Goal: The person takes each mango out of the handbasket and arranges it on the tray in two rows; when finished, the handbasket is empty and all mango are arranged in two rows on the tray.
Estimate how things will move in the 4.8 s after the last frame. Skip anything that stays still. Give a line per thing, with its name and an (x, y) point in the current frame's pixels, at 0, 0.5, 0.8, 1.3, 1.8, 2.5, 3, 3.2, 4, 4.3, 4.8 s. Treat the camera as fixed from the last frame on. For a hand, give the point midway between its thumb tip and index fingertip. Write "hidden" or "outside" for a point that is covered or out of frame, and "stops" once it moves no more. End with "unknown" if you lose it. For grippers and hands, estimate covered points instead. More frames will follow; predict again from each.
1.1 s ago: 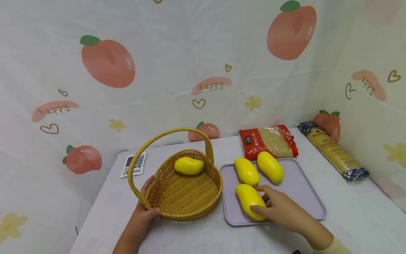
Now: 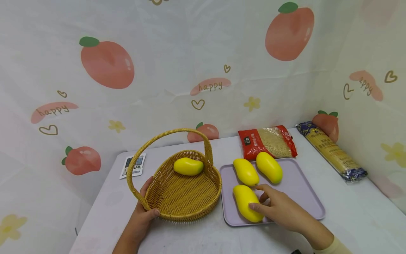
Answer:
yellow mango: (188, 167) (188, 167) (188, 167) (188, 167) (188, 167) (188, 167) (188, 167) (188, 167) (184, 168) (176, 183) (174, 184)
right hand: (250, 199) (251, 191) (253, 178) (259, 159) (254, 152) (215, 149) (193, 151) (189, 155) (179, 171) (176, 182) (166, 191)

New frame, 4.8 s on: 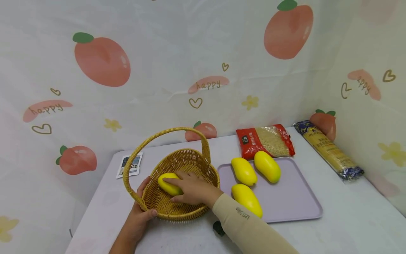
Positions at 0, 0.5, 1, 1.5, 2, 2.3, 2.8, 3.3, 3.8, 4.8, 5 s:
yellow mango: (171, 184) (176, 188) (176, 187) (174, 184) (172, 178) (172, 182) (180, 192) (195, 201) (222, 201) (278, 174) (279, 177)
right hand: (164, 191) (169, 190) (171, 189) (170, 184) (170, 178) (169, 182) (176, 193) (192, 202) (219, 202) (279, 172) (279, 174)

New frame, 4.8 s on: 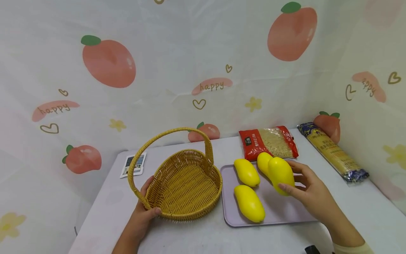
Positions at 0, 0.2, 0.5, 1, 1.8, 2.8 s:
yellow mango: (281, 176) (282, 178) (279, 187) (281, 198) stops
right hand: (282, 173) (282, 175) (278, 184) (278, 192) (278, 194) (281, 191)

